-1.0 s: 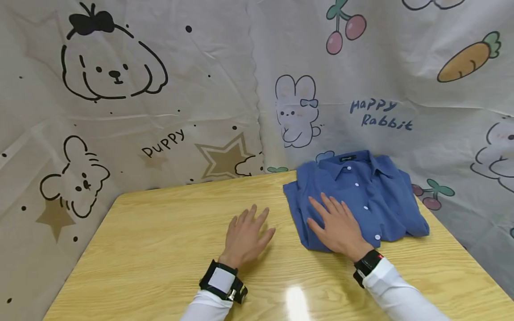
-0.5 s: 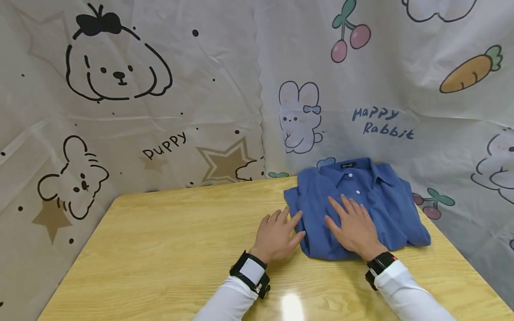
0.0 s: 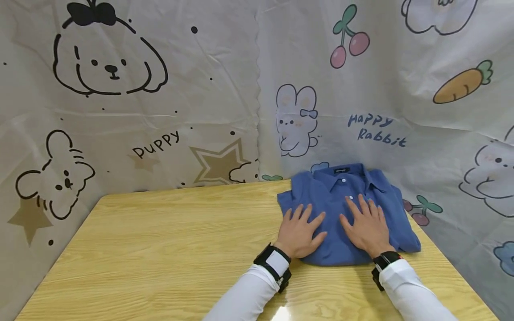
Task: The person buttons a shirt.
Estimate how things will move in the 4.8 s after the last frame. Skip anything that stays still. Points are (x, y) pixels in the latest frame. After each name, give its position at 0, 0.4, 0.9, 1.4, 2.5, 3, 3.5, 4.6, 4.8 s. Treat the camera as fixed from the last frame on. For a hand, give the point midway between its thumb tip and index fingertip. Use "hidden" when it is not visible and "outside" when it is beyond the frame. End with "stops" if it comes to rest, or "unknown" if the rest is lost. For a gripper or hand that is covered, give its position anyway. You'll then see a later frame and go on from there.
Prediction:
blue button-up shirt: (350, 214) (350, 216) (350, 215) (345, 218) (284, 240) (265, 245) (259, 246) (255, 250) (255, 250)
left hand: (317, 219) (321, 222) (321, 224) (315, 228) (249, 253) (229, 260) (223, 263) (173, 217) (169, 218)
right hand: (335, 205) (337, 211) (337, 212) (332, 215) (270, 234) unknown

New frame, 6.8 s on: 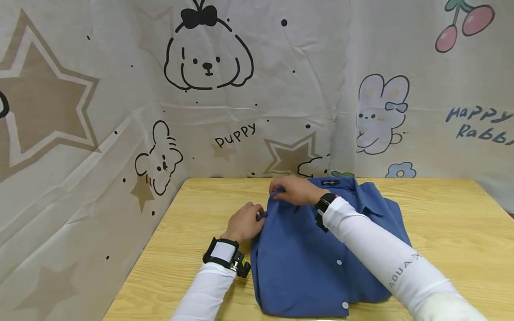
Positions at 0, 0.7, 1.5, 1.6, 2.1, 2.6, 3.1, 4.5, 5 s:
blue button-up shirt: (331, 247) (337, 250) (340, 251) (341, 251) (342, 251) (340, 253) (335, 253) (326, 250) (324, 247)
left hand: (260, 214) (291, 204) (280, 217) (275, 211) (248, 203) (211, 197) (179, 193) (123, 238) (113, 258)
right hand: (265, 195) (279, 185) (298, 180) (300, 180) (306, 180) (301, 178) (288, 179) (270, 175) (254, 177)

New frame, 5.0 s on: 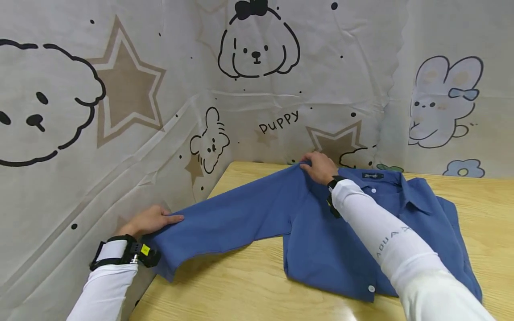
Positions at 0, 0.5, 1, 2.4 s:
left hand: (172, 220) (171, 232) (171, 225) (207, 234)
right hand: (293, 164) (293, 167) (296, 172) (276, 203)

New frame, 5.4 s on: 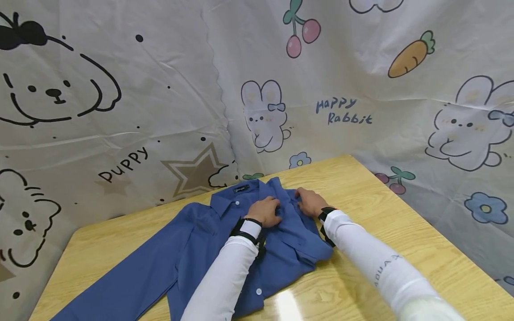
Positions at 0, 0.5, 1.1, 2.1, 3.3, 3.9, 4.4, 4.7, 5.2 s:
blue button-up shirt: (252, 247) (252, 247) (250, 247) (249, 246) (248, 243) (247, 242) stops
left hand: (274, 211) (271, 206) (265, 196) (248, 196) (236, 195) (233, 189) (231, 185) (231, 185) (237, 191)
right hand: (290, 197) (296, 189) (266, 199) (275, 209) unknown

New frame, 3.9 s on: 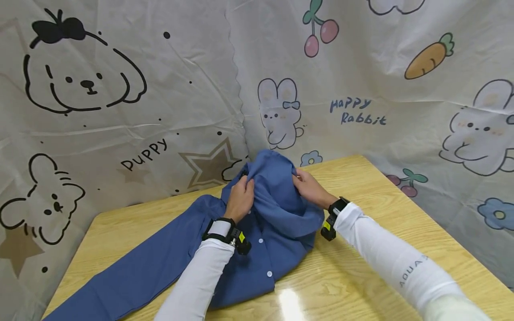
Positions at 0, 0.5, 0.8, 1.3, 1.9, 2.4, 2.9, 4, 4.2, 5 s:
left hand: (247, 183) (245, 178) (245, 179) (251, 184) (269, 183) (282, 191) (257, 172) (262, 136) (269, 137) unknown
right hand: (282, 177) (279, 149) (272, 141) (274, 143) (291, 181) (278, 204) (318, 214) (393, 145) (412, 145) unknown

